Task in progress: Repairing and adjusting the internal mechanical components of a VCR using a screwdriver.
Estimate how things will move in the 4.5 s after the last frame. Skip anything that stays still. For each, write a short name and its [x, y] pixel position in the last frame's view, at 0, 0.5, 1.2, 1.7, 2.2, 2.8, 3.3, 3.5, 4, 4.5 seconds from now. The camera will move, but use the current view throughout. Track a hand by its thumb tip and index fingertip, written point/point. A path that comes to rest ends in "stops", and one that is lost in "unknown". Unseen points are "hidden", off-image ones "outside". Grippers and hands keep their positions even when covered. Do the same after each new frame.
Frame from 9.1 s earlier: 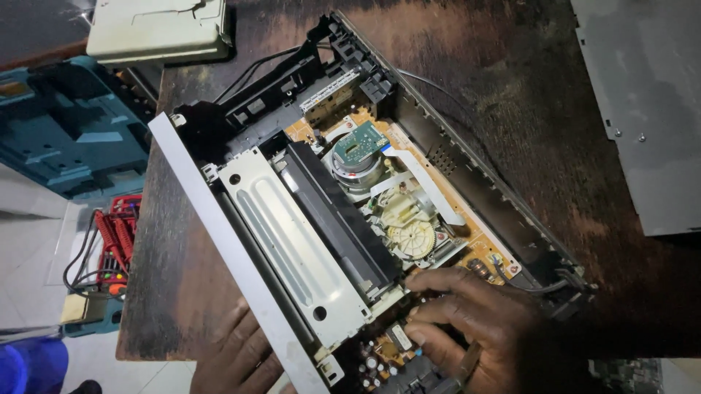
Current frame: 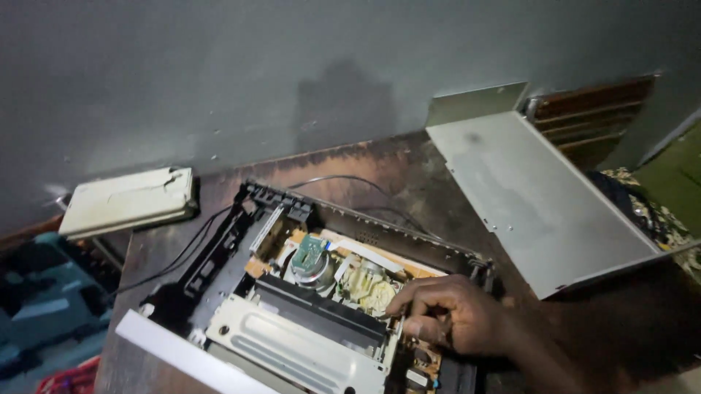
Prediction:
silver Panasonic VCR with open top: [312, 312] [323, 309] [336, 305] [341, 297] [344, 293] [349, 278] [353, 288] stops
slim metal screwdriver: [447, 325] [465, 305] [490, 279] [430, 364] [438, 369] [464, 321] [424, 303] [384, 305] [377, 300] [386, 306]
right hand: [404, 322]/[424, 330] [423, 284]/[416, 292] [473, 275]/[455, 275] [398, 385]/[400, 340] [408, 379]/[400, 333] [441, 330]/[421, 286] [393, 316]/[381, 290] [354, 315]/[349, 296] [349, 310]/[348, 297] [365, 319]/[356, 296]

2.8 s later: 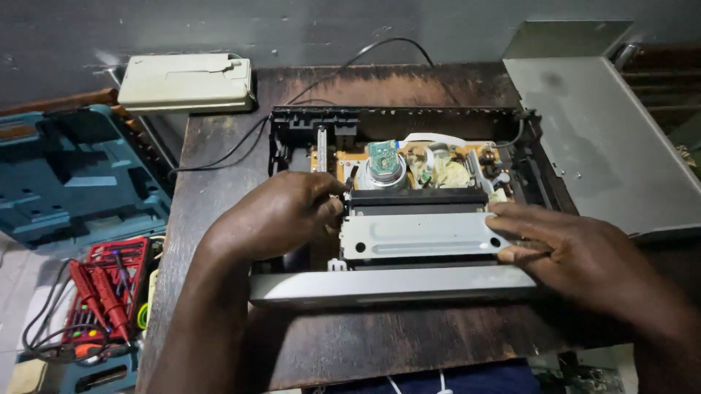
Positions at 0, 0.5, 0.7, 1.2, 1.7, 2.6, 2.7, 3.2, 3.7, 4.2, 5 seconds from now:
silver Panasonic VCR with open top: [407, 202] [415, 211] [415, 208] [415, 208] [415, 208] [421, 214] [420, 210] stops
slim metal screwdriver: [531, 255] [515, 225] [472, 222] [455, 220] [459, 228] [468, 251] [475, 253] [476, 252] [478, 252] [526, 202] [500, 188]
left hand: [338, 204]/[345, 207] [333, 186]/[347, 181] [321, 167]/[337, 158] [319, 206]/[316, 214] [310, 216]/[306, 227] [338, 228]/[327, 229] [339, 227]/[337, 224] [338, 226]/[342, 222] [346, 224]/[338, 229] [348, 192]/[361, 201] [370, 213]/[381, 202]
right hand: [504, 261]/[487, 218] [478, 234]/[464, 210] [437, 228]/[429, 211] [423, 226]/[418, 215] [432, 238]/[422, 217] [445, 239]/[433, 219] [450, 242]/[441, 219] [451, 246]/[445, 218] [450, 248]/[446, 221] [501, 203]/[493, 186] [484, 202]/[480, 189]

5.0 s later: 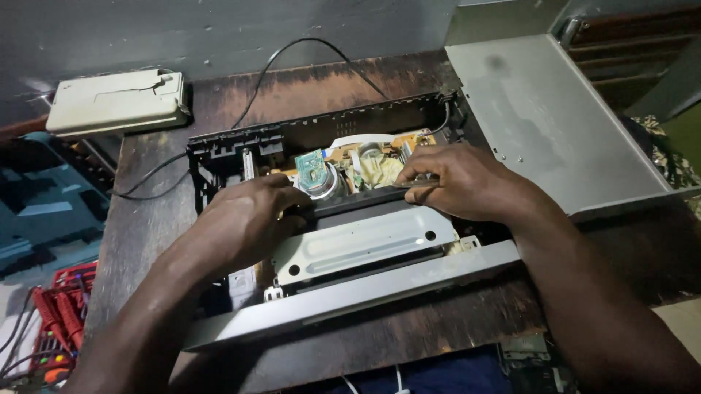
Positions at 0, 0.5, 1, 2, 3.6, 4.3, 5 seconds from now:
slim metal screwdriver: [422, 183] [423, 177] [422, 180] [428, 174] [413, 202] [414, 171] [551, 123]
left hand: [288, 220]/[303, 207] [302, 223]/[312, 198] [297, 214]/[310, 202] [301, 218]/[316, 196] unknown
right hand: [407, 198]/[403, 185] [406, 200]/[398, 182] [411, 198]/[401, 181] [416, 191]/[400, 174] [388, 194]/[394, 185] [427, 176]/[410, 179] [524, 89]/[483, 109]

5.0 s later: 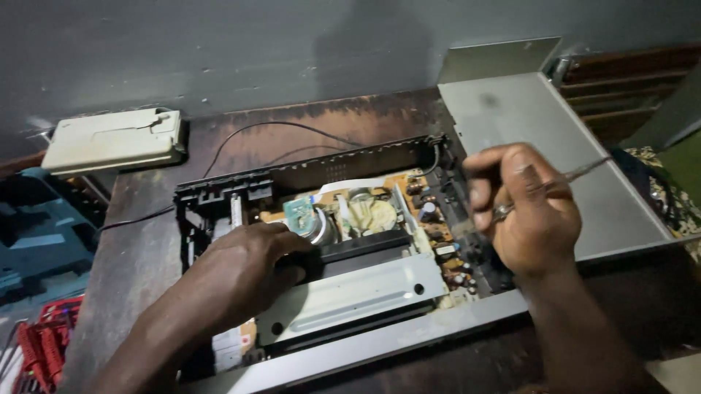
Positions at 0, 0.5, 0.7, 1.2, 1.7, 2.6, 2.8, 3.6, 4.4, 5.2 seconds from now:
silver Panasonic VCR with open top: [334, 257] [334, 257] [334, 257] [334, 257] [334, 257] [332, 275] [332, 276] [326, 241] [324, 225] [326, 225]
slim metal screwdriver: [537, 194] [496, 219] hidden hidden hidden [563, 337] [610, 370] hidden hidden hidden
left hand: [295, 271]/[310, 255] [311, 267]/[311, 260] [313, 267]/[311, 263] [304, 266]/[312, 259] [306, 271]/[310, 262] [332, 344]/[338, 326] [330, 346]/[339, 331] [303, 263]/[313, 230] [320, 255]/[310, 213] [338, 336]/[305, 264]
right hand: [508, 160]/[469, 172] [459, 208]/[436, 214] [427, 223]/[416, 217] [400, 251]/[397, 236] [402, 253]/[387, 240] [605, 296]/[544, 280] [690, 354]/[600, 318] [573, 286]/[601, 279] [492, 285]/[589, 223] [499, 279]/[589, 224]

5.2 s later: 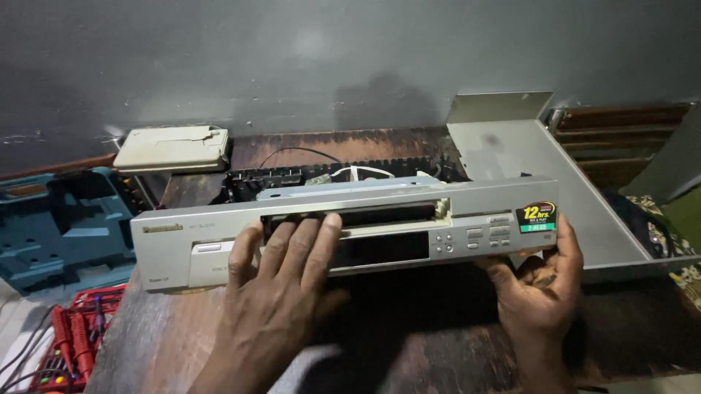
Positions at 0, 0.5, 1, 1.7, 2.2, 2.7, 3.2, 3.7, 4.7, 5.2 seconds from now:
silver Panasonic VCR with open top: [345, 213] [344, 210] [346, 209] [348, 217] [345, 214] [344, 213] [346, 214] [344, 218] [345, 219] [343, 248]
slim metal screwdriver: hidden [609, 344] [559, 299] [476, 224] [469, 240] [466, 242] [491, 245] [493, 211] [538, 262] [477, 224]
left hand: [351, 289]/[332, 222] [339, 251]/[329, 220] [328, 248]/[332, 222] [346, 262]/[338, 233] [343, 260]/[339, 232] [347, 262]/[339, 232] [355, 265]/[342, 234] [351, 268]/[342, 241] [350, 269]/[343, 243] [337, 312]/[343, 307]
right hand: [488, 264]/[561, 219] [618, 316]/[550, 335] unknown

